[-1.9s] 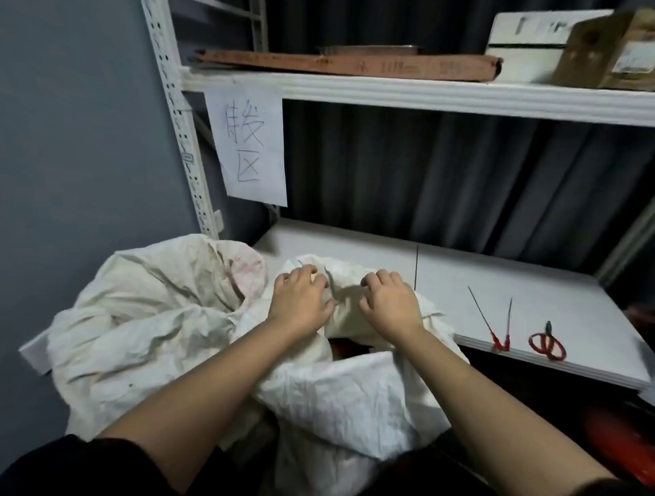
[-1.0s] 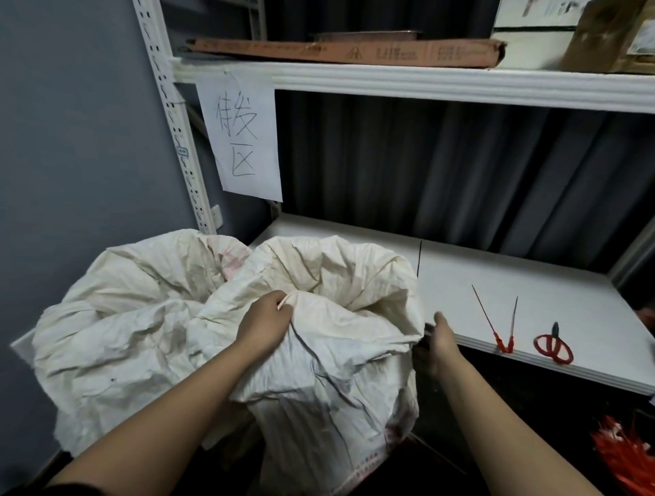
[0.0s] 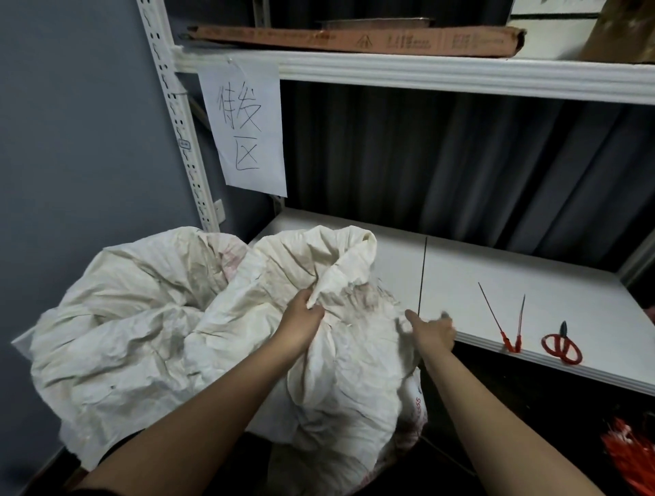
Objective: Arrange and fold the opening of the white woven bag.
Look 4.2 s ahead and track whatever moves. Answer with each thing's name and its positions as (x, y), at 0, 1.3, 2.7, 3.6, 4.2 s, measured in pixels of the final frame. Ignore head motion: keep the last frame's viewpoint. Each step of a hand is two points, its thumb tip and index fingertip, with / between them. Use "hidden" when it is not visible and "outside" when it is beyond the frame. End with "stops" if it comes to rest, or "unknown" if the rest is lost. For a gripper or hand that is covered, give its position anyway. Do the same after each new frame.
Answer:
white woven bag with red and blue print: (333, 368) (361, 357) (360, 358) (349, 362) (348, 355)
left hand: (318, 306)/(324, 294) (381, 252)/(380, 208) (315, 280)/(303, 270) (304, 167)/(301, 177) (286, 198)/(296, 193)
right hand: (402, 311)/(435, 316) (442, 243)/(435, 232) (394, 180)/(395, 193) (375, 298)/(370, 291) (301, 295)/(312, 299)

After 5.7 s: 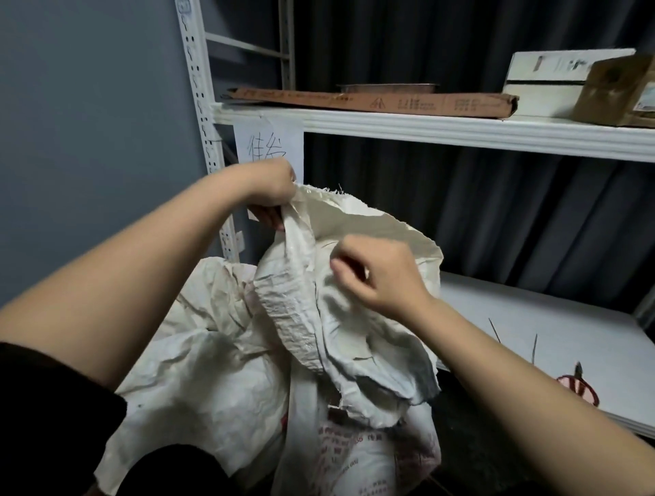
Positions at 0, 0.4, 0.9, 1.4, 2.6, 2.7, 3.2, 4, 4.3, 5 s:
white woven bag with red and blue print: (348, 353) (354, 354) (370, 323) (378, 300) (370, 262) (382, 265) (400, 294) (394, 312) (393, 304) (381, 284)
left hand: (284, 190)/(290, 204) (286, 184)/(297, 199) (344, 178)/(354, 187) (325, 132)/(344, 144) (272, 53)/(288, 58) (315, 50)/(329, 61) (365, 206)/(322, 182) (297, 255)/(277, 280) (330, 264)/(312, 227) (311, 200)/(318, 198)
right hand: (334, 254)/(336, 259) (296, 311)/(298, 293) (349, 163)/(378, 173) (385, 140)/(404, 111) (472, 93)/(498, 62) (423, 51)/outside (404, 106)/(401, 109) (487, 105)/(480, 132) (439, 110)/(430, 122) (461, 37)/(427, 77)

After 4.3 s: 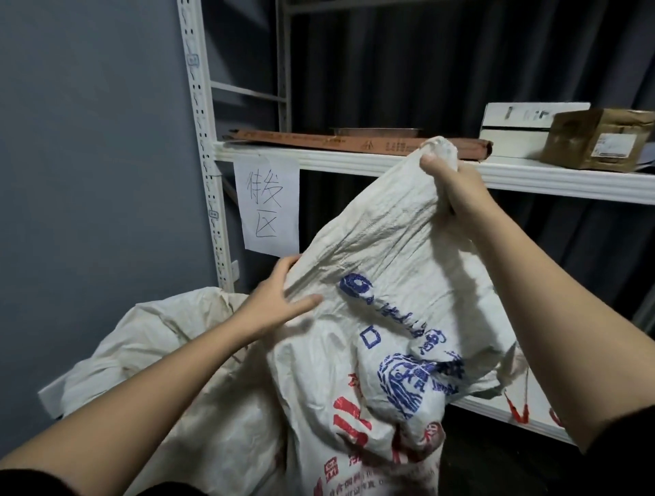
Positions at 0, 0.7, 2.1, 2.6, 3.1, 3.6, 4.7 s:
white woven bag with red and blue print: (384, 332) (372, 313) (365, 307) (370, 315) (348, 315) (341, 318) (357, 306)
left hand: (325, 294)/(308, 259) (308, 235)/(313, 233) (305, 238)/(303, 226) (336, 268)/(338, 259) (299, 262)/(299, 253) (313, 272)/(307, 261) (340, 252)/(335, 257)
right hand: (420, 158)/(413, 167) (435, 101)/(408, 131) (389, 198)/(388, 196) (368, 170)/(370, 156) (394, 169)/(375, 191) (396, 227)/(406, 238) (406, 146)/(407, 156)

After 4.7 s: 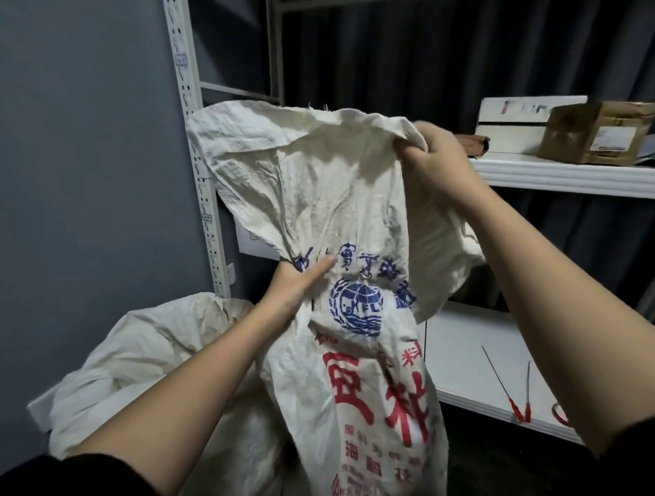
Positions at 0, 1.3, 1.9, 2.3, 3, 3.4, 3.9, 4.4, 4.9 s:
white woven bag with red and blue print: (353, 312) (352, 327) (344, 325) (343, 325) (362, 330) (347, 327) (346, 328) (339, 339) (349, 338)
left hand: (334, 256)/(330, 261) (337, 283)/(335, 260) (340, 272)/(337, 276) (333, 268)/(327, 257) (386, 284)/(385, 291) (346, 255)/(340, 247) (346, 255)/(340, 255) (363, 258)/(365, 272) (381, 289)/(373, 287)
right hand: (401, 144)/(402, 154) (364, 160)/(358, 158) (424, 226)/(419, 197) (394, 236)/(395, 235) (349, 131)/(344, 124) (368, 178)/(365, 166) (373, 250)/(371, 272) (341, 276)/(333, 263) (385, 192)/(372, 204)

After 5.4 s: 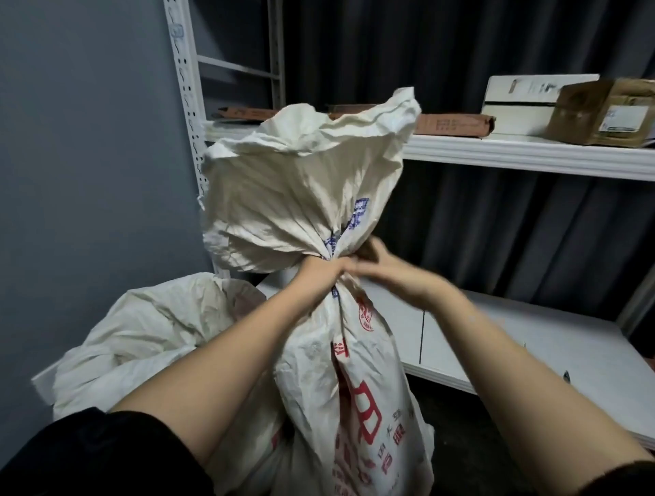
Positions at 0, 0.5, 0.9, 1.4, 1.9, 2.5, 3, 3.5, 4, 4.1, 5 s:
white woven bag with red and blue print: (343, 317) (348, 317) (356, 320) (359, 326) (349, 330) (350, 360) (353, 375) (354, 383) (360, 369) (362, 369) (364, 394)
left hand: (356, 262)/(356, 250) (378, 246)/(371, 247) (369, 262)/(359, 252) (364, 287)/(375, 269) (361, 286)/(364, 270) (369, 333)/(363, 331) (358, 307)/(358, 278) (383, 311)/(365, 291) (368, 284)/(359, 306) (361, 292)/(362, 307) (355, 325)/(342, 306)
right hand: (336, 273)/(350, 238) (334, 289)/(334, 266) (372, 250)/(341, 251) (345, 266)/(339, 262) (351, 268)/(349, 282) (358, 265)/(337, 262) (385, 321)/(385, 313) (377, 318)/(366, 315) (414, 274)/(404, 287) (373, 315)/(363, 306) (385, 305)/(397, 290)

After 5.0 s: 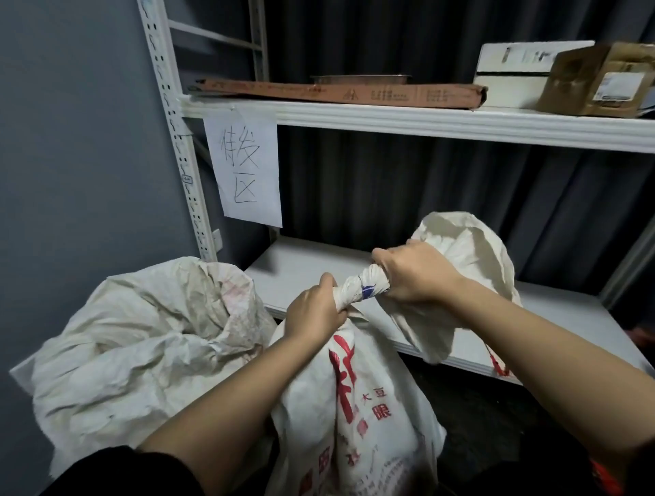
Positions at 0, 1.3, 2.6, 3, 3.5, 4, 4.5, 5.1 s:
white woven bag with red and blue print: (353, 373) (332, 368) (341, 389) (345, 392) (350, 388) (343, 380) (335, 375) (341, 380)
left hand: (343, 306)/(331, 287) (344, 284)/(345, 291) (353, 312)/(346, 282) (342, 324)/(326, 306) (349, 312)/(343, 301) (348, 310)/(349, 301) (339, 298)/(336, 287) (350, 307)/(345, 295)
right hand: (374, 284)/(386, 269) (342, 385)/(364, 379) (376, 325)/(379, 309) (373, 291)/(387, 275) (353, 294)/(357, 289) (365, 317)/(359, 302) (332, 339)/(338, 291) (330, 327)/(329, 288)

